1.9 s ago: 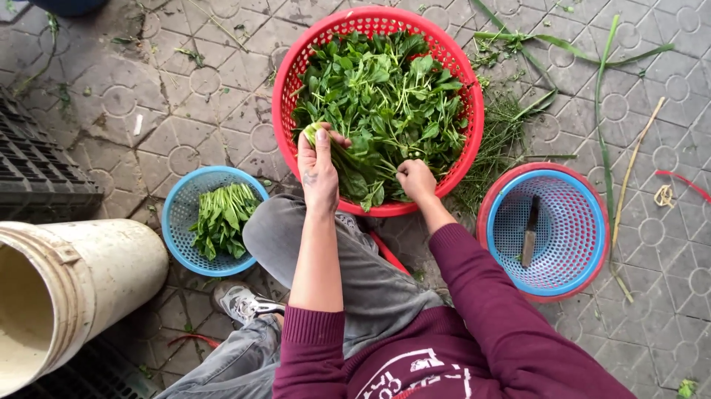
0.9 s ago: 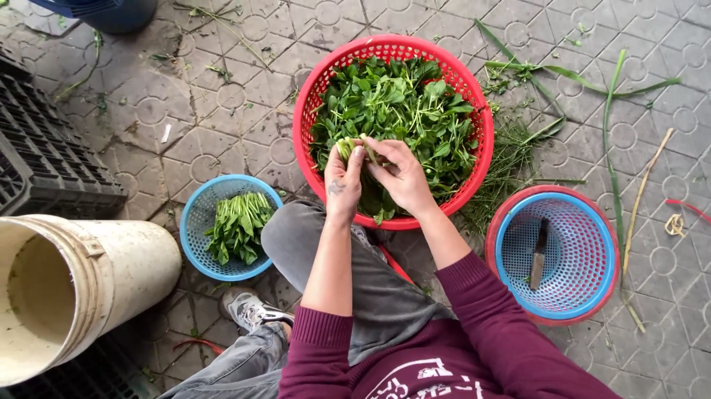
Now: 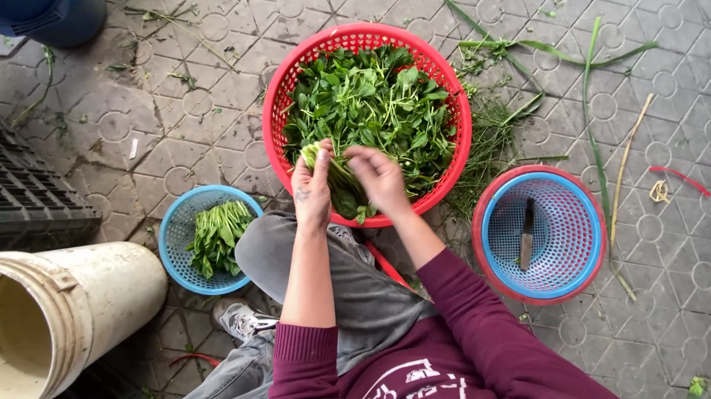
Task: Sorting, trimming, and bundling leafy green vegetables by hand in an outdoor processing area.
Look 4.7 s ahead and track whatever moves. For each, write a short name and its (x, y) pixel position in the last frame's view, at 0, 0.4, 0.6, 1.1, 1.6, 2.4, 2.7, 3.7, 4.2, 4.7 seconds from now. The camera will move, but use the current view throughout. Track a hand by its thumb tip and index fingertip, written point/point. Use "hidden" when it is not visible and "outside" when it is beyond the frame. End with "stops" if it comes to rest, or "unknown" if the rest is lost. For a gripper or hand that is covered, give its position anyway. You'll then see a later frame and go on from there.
bunch of leafy greens: (337, 180) (340, 177) (341, 178) (345, 181) (343, 177) (331, 179) (337, 179) (337, 177) (345, 178) (103, 338)
left hand: (321, 148)/(326, 143) (320, 147)/(325, 143) (326, 147)/(329, 142) (338, 151)/(337, 145) (336, 148)/(336, 141) (313, 147)/(318, 143) (321, 146)/(326, 143) (323, 147)/(326, 146) (333, 147)/(338, 142) (57, 323)/(62, 312)
right hand: (347, 160)/(343, 150) (388, 132)/(395, 126) (397, 112)/(398, 109) (347, 161)/(345, 150) (342, 157)/(341, 147) (397, 135)/(397, 130) (415, 115)/(413, 113) (409, 156)/(412, 153) (448, 94)/(448, 91) (229, 71)/(217, 42)

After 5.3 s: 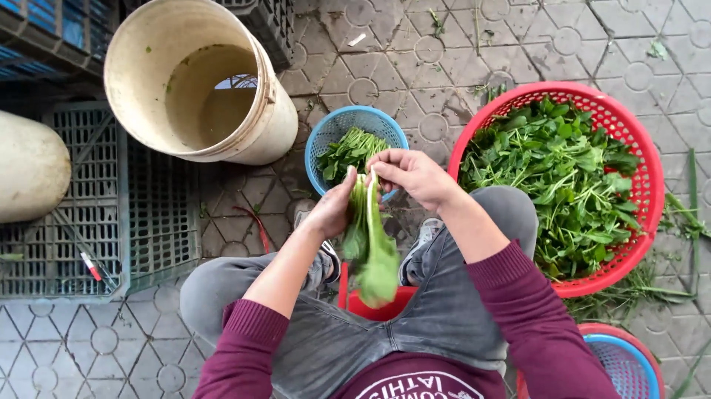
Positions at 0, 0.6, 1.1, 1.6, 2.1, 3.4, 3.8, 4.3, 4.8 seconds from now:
bunch of leafy greens: (367, 227) (373, 226) (369, 228) (349, 210) (337, 128) (362, 157) (362, 155) (359, 159) (357, 159)
left hand: (356, 167)/(374, 181) (385, 195)/(390, 181) (384, 207)/(390, 194) (369, 197)/(366, 169) (347, 148)/(328, 126) (363, 155)/(339, 135) (375, 138)/(340, 133) (366, 146)/(343, 142) (360, 144)/(336, 142)
right hand: (374, 165)/(368, 164) (362, 174)/(360, 171) (367, 187)/(364, 178) (355, 161)/(360, 162) (340, 94)/(342, 104) (377, 152)/(389, 151) (383, 146)/(393, 159) (362, 157)/(385, 157) (358, 157)/(383, 156)

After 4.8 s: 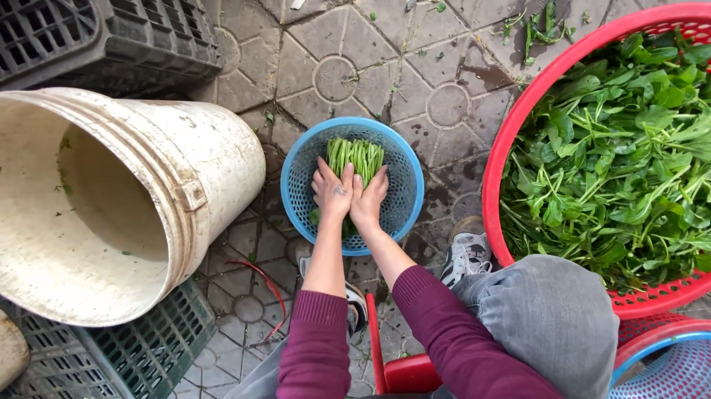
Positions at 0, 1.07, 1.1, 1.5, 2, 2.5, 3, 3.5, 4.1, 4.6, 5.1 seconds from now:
bunch of leafy greens: (352, 175) (352, 182) (353, 183) (373, 209) stops
bunch of leafy greens: hidden hidden hidden hidden hidden hidden (621, 250) (709, 300) outside (703, 351) (710, 354)
left hand: (351, 162)/(320, 158) (334, 170)/(322, 159) (334, 170)/(321, 159) (328, 161)/(313, 153) (463, 231)/(462, 196) outside (688, 326)/(677, 299) outside outside outside outside
right hand: (353, 176)/(385, 163) (364, 179)/(393, 157) (365, 180)/(394, 157) (527, 262)/(615, 205) (673, 302)/(679, 290) (611, 231)/(619, 226) (648, 250)/(662, 244) outside outside outside outside

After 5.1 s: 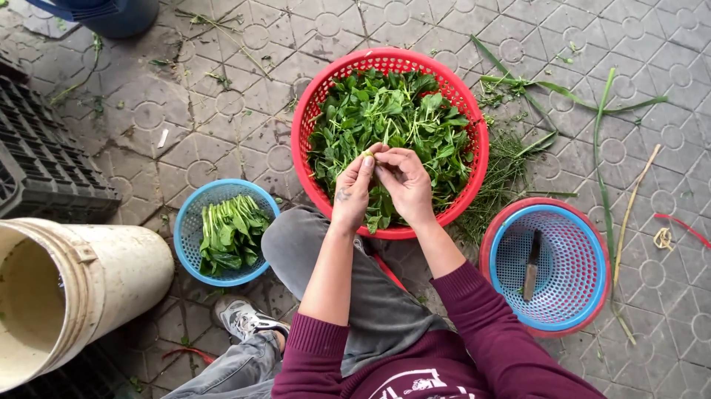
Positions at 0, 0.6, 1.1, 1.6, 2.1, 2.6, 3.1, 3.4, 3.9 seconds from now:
bunch of leafy greens: (375, 181) (359, 173) (362, 176) (362, 178) (360, 178) (374, 184) (367, 181) (358, 177) (360, 176)
left hand: (371, 157)/(381, 142) (342, 152)/(354, 149) (348, 152)/(360, 151) (345, 153)/(359, 152) (346, 152)/(355, 150) (369, 153)/(378, 146) (359, 152)/(369, 149) (343, 152)/(352, 150) (347, 153)/(358, 153)
right hand: (377, 169)/(378, 155) (433, 166)/(436, 157) (420, 177)/(421, 173) (421, 161)/(422, 158) (392, 166)/(393, 158) (372, 164)/(374, 154) (362, 168)/(363, 159) (426, 157)/(427, 152) (422, 179)/(422, 170)

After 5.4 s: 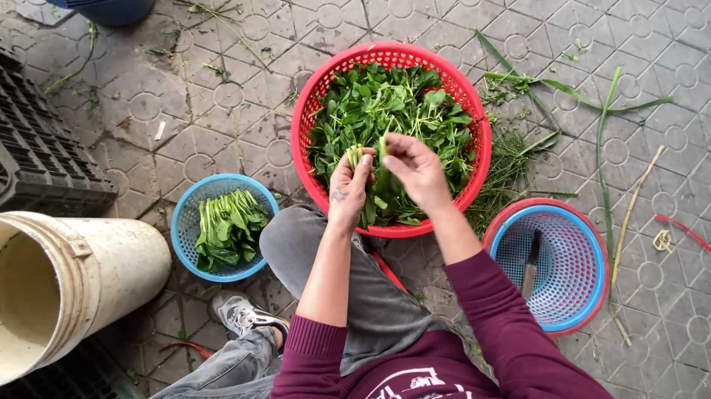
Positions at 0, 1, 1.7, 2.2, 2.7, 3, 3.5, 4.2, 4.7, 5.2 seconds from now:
bunch of leafy greens: (368, 183) (349, 172) (345, 177) (357, 183) (341, 174) (319, 178) (317, 181) (331, 181) (350, 167) (375, 176)
left hand: (368, 157)/(373, 152) (324, 150)/(334, 143) (331, 151)/(340, 146) (353, 156)/(356, 151) (319, 149)/(328, 144) (282, 156)/(290, 151) (281, 159)/(287, 154) (302, 155)/(310, 154) (340, 142)/(347, 143) (383, 157)/(378, 151)
right hand: (382, 162)/(385, 139) (440, 150)/(443, 143) (405, 131)/(407, 126) (359, 168)/(360, 159) (408, 154)/(412, 143) (356, 201)/(357, 155) (390, 165)/(395, 150) (412, 143)/(416, 121) (394, 123)/(394, 117) (409, 148)/(423, 136)

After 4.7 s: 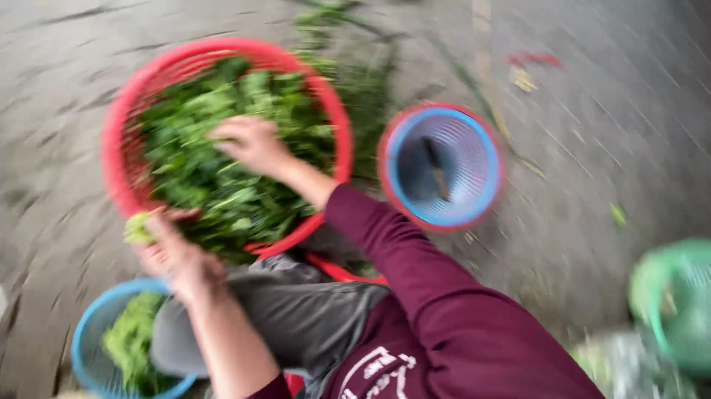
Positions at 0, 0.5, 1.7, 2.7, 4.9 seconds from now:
bunch of leafy greens: (183, 231) (227, 213) (165, 241) (200, 238) (81, 398)
left hand: (149, 218)/(161, 211) (218, 192)/(211, 188) (113, 241)/(112, 230) (168, 216)/(171, 211) outside/(63, 376)
right hand: (214, 144)/(209, 139) (225, 175)/(227, 156) (256, 166)/(255, 156) (229, 156)/(224, 146) unknown

